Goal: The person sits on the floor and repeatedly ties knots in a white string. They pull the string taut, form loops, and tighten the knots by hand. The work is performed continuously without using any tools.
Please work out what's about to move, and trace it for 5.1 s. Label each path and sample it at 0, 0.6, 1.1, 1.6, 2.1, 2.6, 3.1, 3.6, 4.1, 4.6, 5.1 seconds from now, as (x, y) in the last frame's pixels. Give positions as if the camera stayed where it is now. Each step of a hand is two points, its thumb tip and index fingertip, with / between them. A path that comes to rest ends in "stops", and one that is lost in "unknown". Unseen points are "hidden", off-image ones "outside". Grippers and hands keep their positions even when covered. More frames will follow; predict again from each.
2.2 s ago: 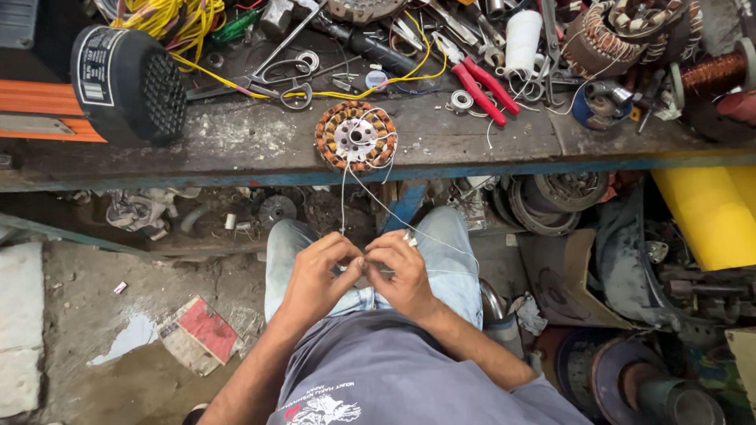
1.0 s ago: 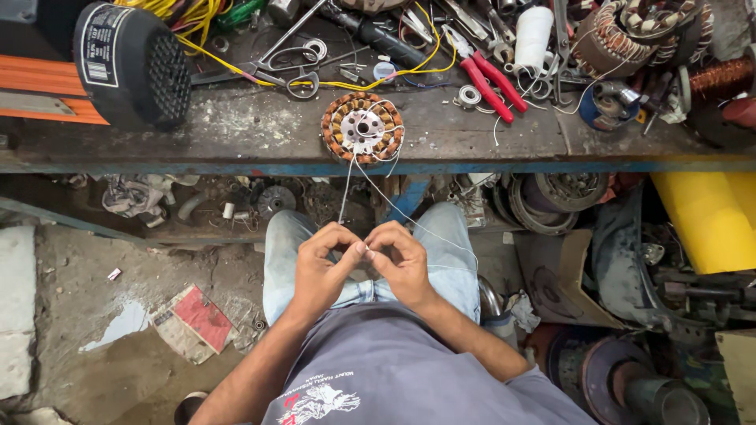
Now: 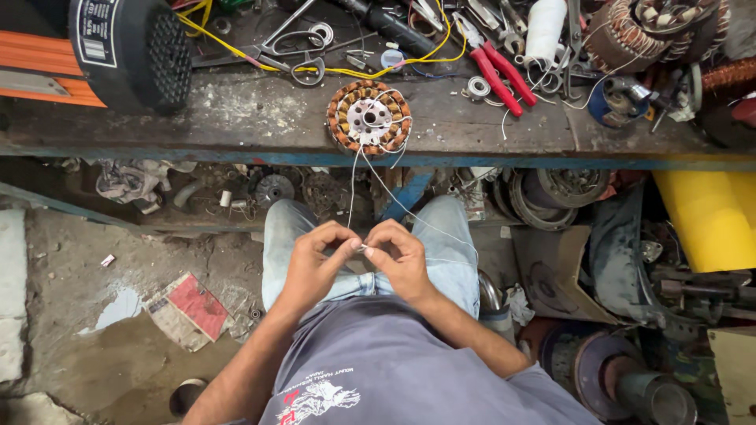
white string: (363, 247) (363, 236) (353, 233) (359, 244) (370, 240) (357, 238) (396, 233) (375, 234) (389, 226) (470, 211) (462, 216)
left hand: (357, 243)/(355, 244) (359, 236)/(357, 221) (350, 230)/(351, 233) (346, 234)/(348, 238) (350, 237)/(337, 248) (274, 211)/(306, 235) (223, 200)/(246, 223) (156, 264)/(152, 271) (201, 279)/(202, 281) (319, 258)/(318, 259) (415, 222)/(405, 189)
right hand: (368, 252)/(372, 250) (376, 242)/(380, 240) (374, 241)/(376, 233) (365, 248)/(369, 242) (400, 234)/(402, 233) (425, 229)/(429, 226) (540, 224)/(527, 246) (514, 223)/(512, 236) (580, 220)/(540, 245) (739, 314)/(676, 307) (700, 298)/(650, 314)

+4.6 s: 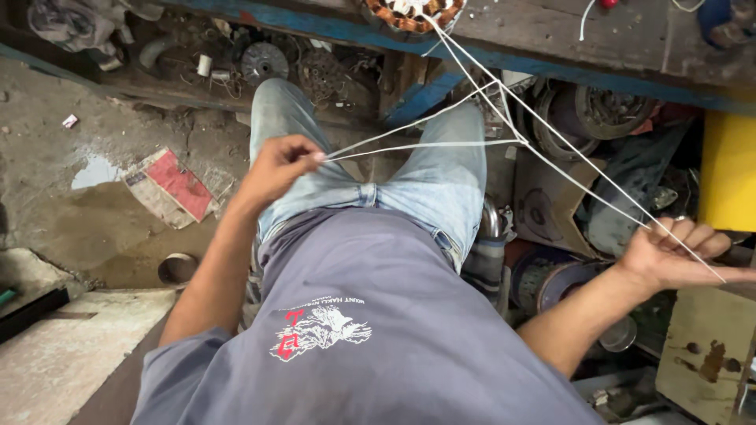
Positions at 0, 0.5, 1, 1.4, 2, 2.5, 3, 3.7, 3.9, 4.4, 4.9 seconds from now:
white string: (508, 124) (486, 128) (505, 124) (407, 112) (398, 83) (386, 119) (379, 144) (366, 139) (359, 129) (346, 112) (397, 115)
left hand: (319, 158)/(318, 159) (450, 132)/(445, 84) (412, 124)/(413, 108) (280, 130)/(288, 120) (242, 101)/(246, 99) (291, 204)/(297, 214) (348, 183)/(341, 183) (309, 154)/(295, 169) (273, 134)/(273, 161) (289, 139)/(285, 159) (288, 131)/(294, 155)
right hand: outside/(693, 258) (725, 254)/(661, 260) (634, 221)/(592, 230) (599, 213)/(555, 226) (487, 157)/(505, 139) (388, 124)/(389, 103) (384, 147)/(383, 145) (402, 136)/(408, 150) (415, 121)/(427, 127) (418, 71)/(435, 39) (521, 45)/(503, 87)

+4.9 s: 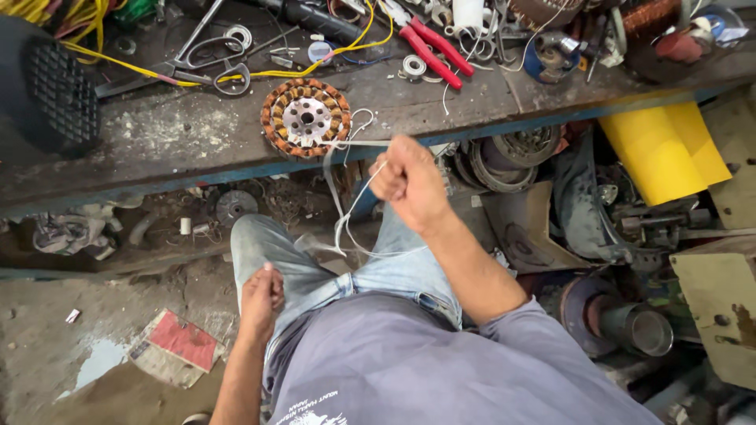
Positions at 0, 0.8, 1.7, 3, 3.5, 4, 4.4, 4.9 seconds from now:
white string: (343, 222) (326, 235) (322, 227) (323, 234) (328, 233) (321, 242) (305, 258) (331, 231)
left hand: (266, 264)/(276, 282) (321, 198)/(322, 190) (315, 238)/(310, 233) (311, 187)/(314, 190) (333, 196)/(318, 170) (312, 198)/(318, 215) (281, 223)/(286, 221) (313, 181)/(306, 188)
right hand: (398, 151)/(402, 179) (339, 276)/(338, 248) (344, 158)/(346, 155) (408, 125)/(409, 121) (478, 91)/(483, 97) (614, 136)/(603, 153) (621, 166)/(625, 186) (440, 200)/(440, 211)

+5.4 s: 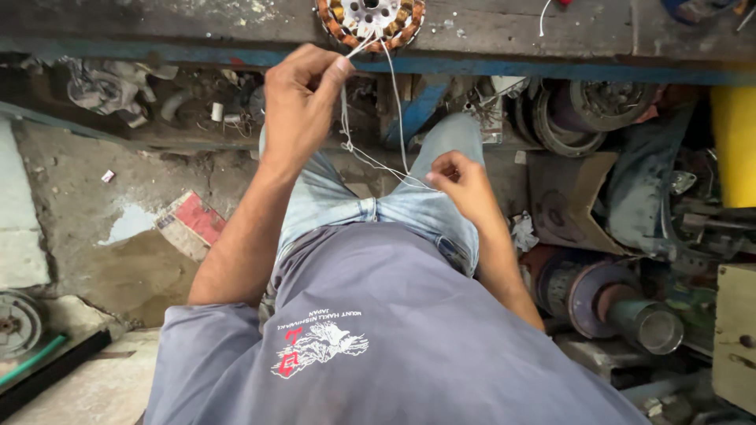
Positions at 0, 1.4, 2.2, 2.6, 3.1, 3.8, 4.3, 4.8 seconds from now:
white string: (350, 145) (342, 135) (354, 135) (353, 137) (280, 152) (272, 160) (275, 166) (325, 168)
left hand: (342, 63)/(340, 67) (238, 24)/(252, 28) (350, 66)/(346, 85) (321, 58)/(329, 73) (107, 112)/(134, 117) (72, 103)/(109, 125) (225, 137)/(229, 154) (330, 84)/(317, 88)
right hand: (432, 176)/(435, 170) (479, 165)/(480, 162) (485, 195)/(479, 186) (480, 169)/(479, 165) (436, 120)/(435, 110) (432, 86)/(432, 80) (390, 97)/(394, 69) (355, 91)/(357, 74)

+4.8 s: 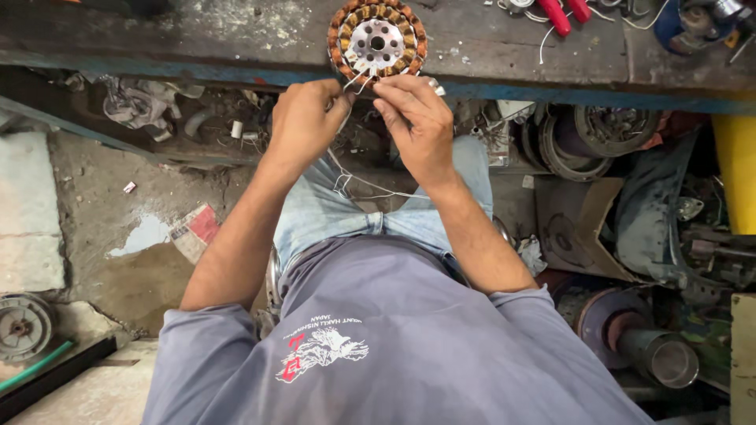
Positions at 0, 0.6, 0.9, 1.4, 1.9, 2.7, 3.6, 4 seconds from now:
white string: (343, 175) (334, 131) (316, 125) (331, 132) (271, 280) (277, 187) (364, 154) (386, 161)
left hand: (352, 96)/(340, 100) (322, 31)/(327, 61) (202, 8)/(227, 46) (303, 135)/(295, 149) (237, 280)/(252, 279) outside/(40, 208) (289, 152)/(267, 117) (352, 182)/(355, 184)
right hand: (376, 102)/(378, 86) (371, 100)/(392, 65) (390, 104)/(415, 70) (362, 83)/(367, 66) (252, 252)/(234, 227) (349, 201)/(342, 190) (416, 141)/(400, 163) (478, 131)/(459, 154)

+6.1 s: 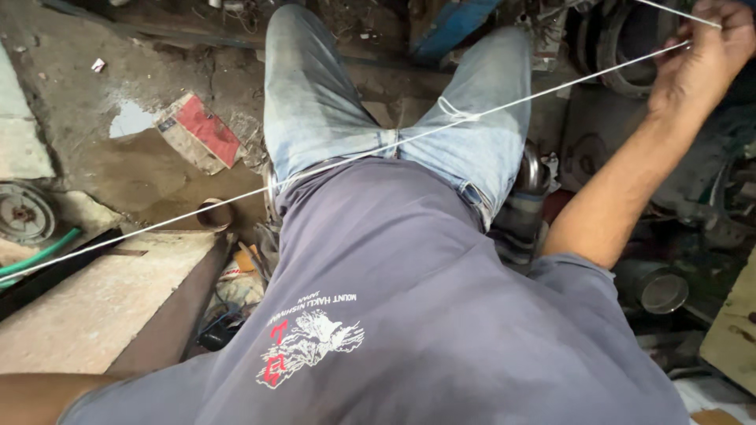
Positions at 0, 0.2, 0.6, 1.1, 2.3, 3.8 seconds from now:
white string: (455, 120) (465, 120) (504, 98) (500, 101) (356, 103) (375, 88)
left hand: outside (4, 133)/outside (400, 103)/(392, 76) (407, 108)/(408, 121) (392, 137)/(389, 136) (277, 30)/(285, 36)
right hand: outside/(721, 1) outside/(710, 4) outside/(703, 72) outside (487, 127)/(498, 83) (415, 119)/(400, 117)

